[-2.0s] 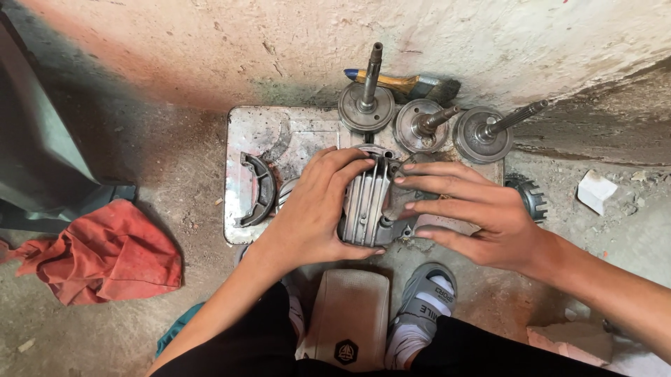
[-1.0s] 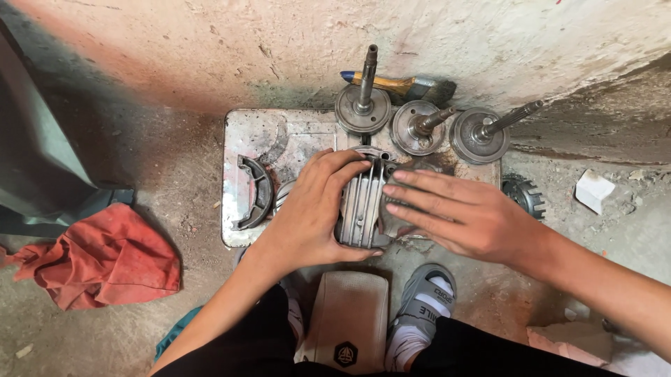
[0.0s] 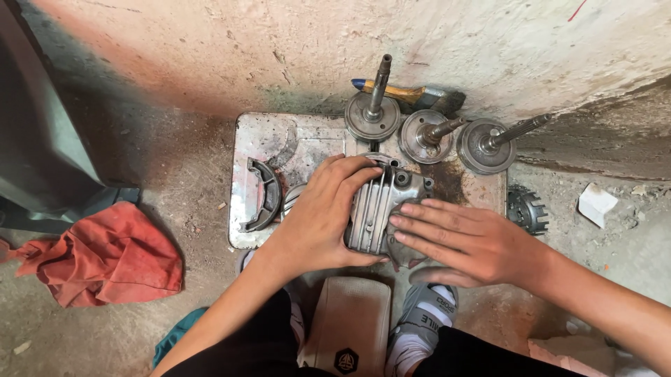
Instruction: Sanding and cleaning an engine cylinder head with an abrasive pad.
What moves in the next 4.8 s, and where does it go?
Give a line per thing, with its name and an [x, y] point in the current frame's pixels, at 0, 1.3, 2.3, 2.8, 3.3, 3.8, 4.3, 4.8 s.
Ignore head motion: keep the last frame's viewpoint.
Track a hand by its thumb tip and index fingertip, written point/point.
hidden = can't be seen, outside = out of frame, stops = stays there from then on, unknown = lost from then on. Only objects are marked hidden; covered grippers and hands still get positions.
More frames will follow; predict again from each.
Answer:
dark grey abrasive pad: [411, 241] [425, 212] [434, 198] [417, 226] [429, 210] [423, 201] [434, 217] [431, 221]
right hand: [422, 277]/[398, 232] [427, 235]/[412, 200] [440, 202]/[413, 200] [411, 262]/[392, 226] [433, 252]/[409, 205] [432, 245]/[411, 207] [442, 244]/[416, 218] [431, 253]/[411, 229]

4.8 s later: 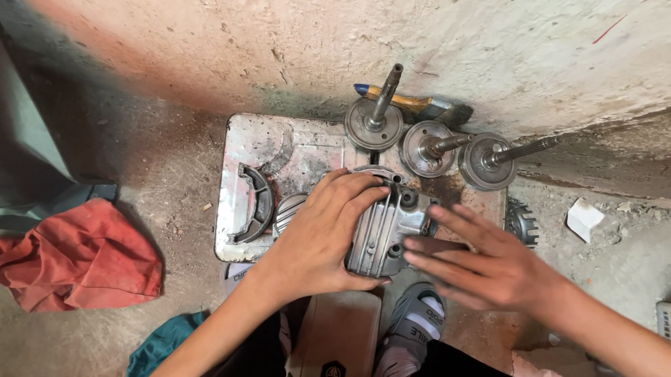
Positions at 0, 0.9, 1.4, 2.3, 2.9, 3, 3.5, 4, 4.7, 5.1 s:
dark grey abrasive pad: [432, 248] [427, 229] [429, 220] [400, 259] [406, 253] [396, 265] [423, 225] [418, 262] [443, 233] [448, 240]
right hand: [429, 280]/[412, 258] [417, 292]/[403, 245] [425, 267]/[411, 238] [400, 317]/[378, 275] [393, 299]/[380, 259] [393, 315]/[370, 277] [423, 257]/[401, 223] [407, 300]/[392, 268] [422, 256]/[421, 209] [430, 271]/[424, 213]

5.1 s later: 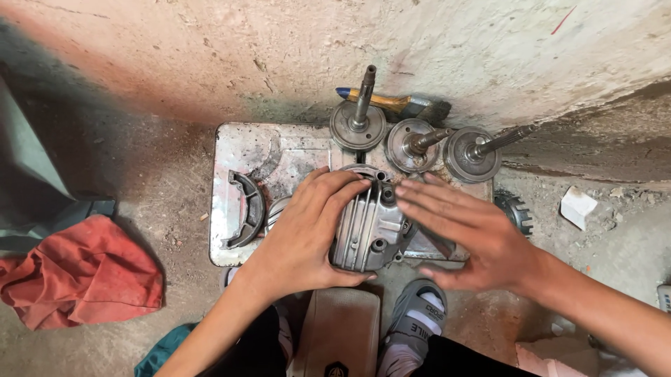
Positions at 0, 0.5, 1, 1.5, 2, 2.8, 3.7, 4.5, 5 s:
dark grey abrasive pad: [427, 230] [423, 231] [406, 222] [394, 268] [400, 273] [412, 277] [410, 277] [416, 256] [396, 244]
left hand: [370, 281]/[363, 179] [368, 282]/[363, 181] [368, 279]/[363, 182] [359, 278]/[365, 183] stops
right hand: [413, 262]/[401, 206] [409, 253]/[400, 207] [413, 262]/[391, 227] [404, 298]/[377, 276] [406, 311]/[378, 279] [413, 301]/[390, 275] [411, 301]/[388, 279] [433, 296]/[408, 271] [415, 280]/[388, 264]

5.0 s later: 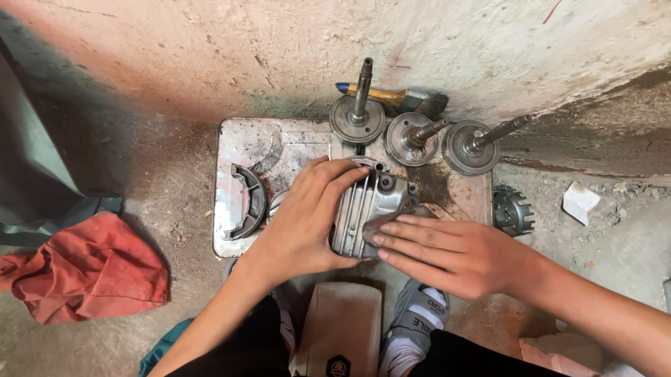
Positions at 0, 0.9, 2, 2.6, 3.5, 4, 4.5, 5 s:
dark grey abrasive pad: [392, 228] [379, 207] [391, 189] [372, 240] [386, 201] [369, 242] [378, 214] [377, 218]
right hand: [412, 264]/[384, 247] [402, 244]/[370, 227] [407, 225]/[382, 206] [393, 282]/[364, 263] [397, 238]/[374, 220] [390, 284]/[359, 262] [388, 229]/[369, 231] [407, 239]/[371, 239]

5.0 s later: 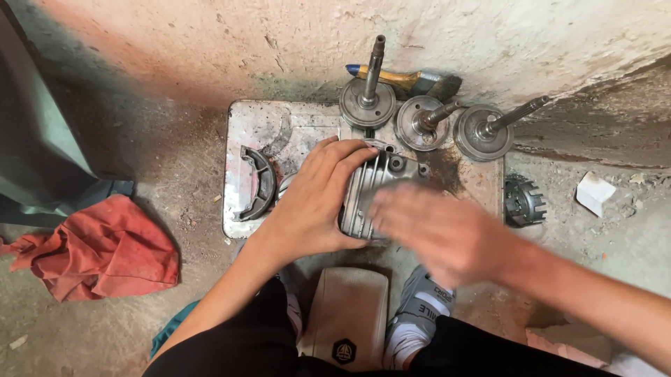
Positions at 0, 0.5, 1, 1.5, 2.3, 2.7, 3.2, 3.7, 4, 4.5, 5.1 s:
finned aluminium cylinder head: [365, 195] [363, 197] [360, 196] [360, 198] [364, 194] [364, 194] [365, 195] [367, 194] [369, 194] [375, 191] [382, 190]
dark grey abrasive pad: [387, 199] [383, 197] [389, 183] [385, 213] [394, 198] [407, 177] [418, 161] [437, 193] [437, 181] [436, 177] [441, 171]
left hand: [369, 242]/[372, 148] [366, 242]/[370, 147] [366, 240]/[368, 147] [369, 243]/[367, 148] [366, 241]/[371, 148] [365, 241]/[370, 147] [367, 240]/[370, 148] [369, 239]/[373, 148] [365, 242]/[375, 147] [354, 238]/[379, 139] [368, 241]/[380, 135]
right hand: [418, 220]/[381, 219] [391, 235]/[377, 218] [393, 234]/[376, 216] [384, 260]/[370, 245] [405, 233]/[384, 221] [417, 219]/[394, 200] [426, 204]/[406, 176] [428, 212]/[426, 156] [431, 196]/[420, 153] [439, 196]/[430, 154] [447, 190]/[441, 148]

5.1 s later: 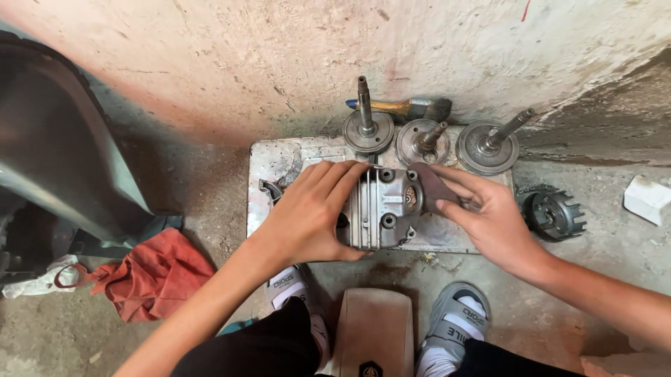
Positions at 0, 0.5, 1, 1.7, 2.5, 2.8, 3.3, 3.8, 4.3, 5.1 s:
finned aluminium cylinder head: [369, 206] [366, 207] [367, 210] [400, 254] [367, 257] [377, 219] [379, 217] [375, 208] stops
dark grey abrasive pad: [432, 187] [425, 180] [404, 156] hidden hidden hidden hidden hidden [438, 196] [434, 188]
left hand: [361, 253]/[362, 158] [337, 250]/[327, 154] [329, 255]/[320, 164] [351, 317]/[338, 191] [330, 301]/[308, 196] [349, 274]/[332, 164] [347, 265]/[342, 169] [338, 253]/[338, 159] [330, 252]/[337, 158] [349, 257]/[354, 160]
right hand: [438, 205]/[431, 166] [412, 267]/[427, 161] [413, 252]/[408, 162] [455, 292]/[471, 174] [437, 300]/[422, 197] [421, 267]/[414, 156] [416, 259]/[405, 163] [413, 259]/[404, 156] [417, 263]/[408, 169] [418, 262]/[418, 166]

